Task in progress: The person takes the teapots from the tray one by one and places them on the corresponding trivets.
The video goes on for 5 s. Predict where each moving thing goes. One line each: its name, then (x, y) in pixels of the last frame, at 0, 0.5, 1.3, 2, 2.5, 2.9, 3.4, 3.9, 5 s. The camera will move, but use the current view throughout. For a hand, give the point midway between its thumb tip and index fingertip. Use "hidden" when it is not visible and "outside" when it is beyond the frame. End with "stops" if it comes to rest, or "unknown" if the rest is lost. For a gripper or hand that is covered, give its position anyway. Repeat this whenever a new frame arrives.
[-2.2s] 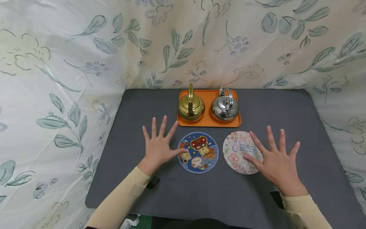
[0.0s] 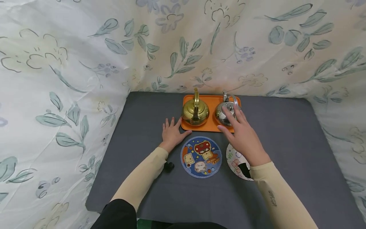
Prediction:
right hand: (222, 117) (213, 110) (209, 96) (202, 96) (197, 97) (194, 102) stops

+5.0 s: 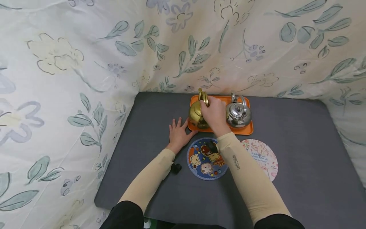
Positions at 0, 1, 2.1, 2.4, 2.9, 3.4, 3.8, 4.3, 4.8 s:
gold teapot: (201, 113) (202, 117) (207, 127) (205, 131) (206, 132) (209, 135) (209, 141) (210, 143) (210, 146)
right hand: (203, 101) (205, 108) (210, 115) (208, 118) (210, 120) (213, 124) (212, 130) (213, 133) (213, 137)

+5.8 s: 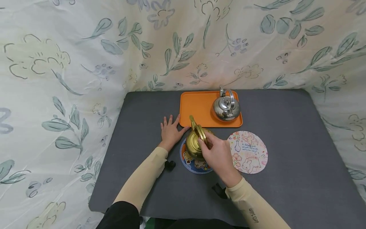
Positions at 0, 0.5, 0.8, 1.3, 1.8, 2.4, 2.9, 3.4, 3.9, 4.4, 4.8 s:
right hand: (200, 137) (200, 138) (200, 139) (203, 138) (203, 136) (227, 110) (235, 93) (235, 90) (232, 91) (229, 94) (229, 96)

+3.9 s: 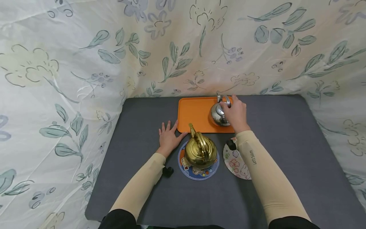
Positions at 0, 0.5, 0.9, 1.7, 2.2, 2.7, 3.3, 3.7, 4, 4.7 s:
silver teapot: (222, 113) (222, 114) (222, 115) (222, 113) (223, 115) (226, 116) (229, 122) (233, 127) (235, 129) (241, 132)
right hand: (229, 97) (226, 99) (226, 101) (229, 98) (230, 99) (233, 101) (236, 107) (241, 112) (243, 114) (250, 120)

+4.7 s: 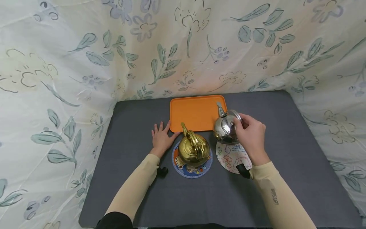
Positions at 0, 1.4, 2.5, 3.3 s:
silver teapot: (228, 129) (237, 139) (239, 148) (240, 147)
right hand: (237, 117) (249, 128) (251, 137) (251, 137)

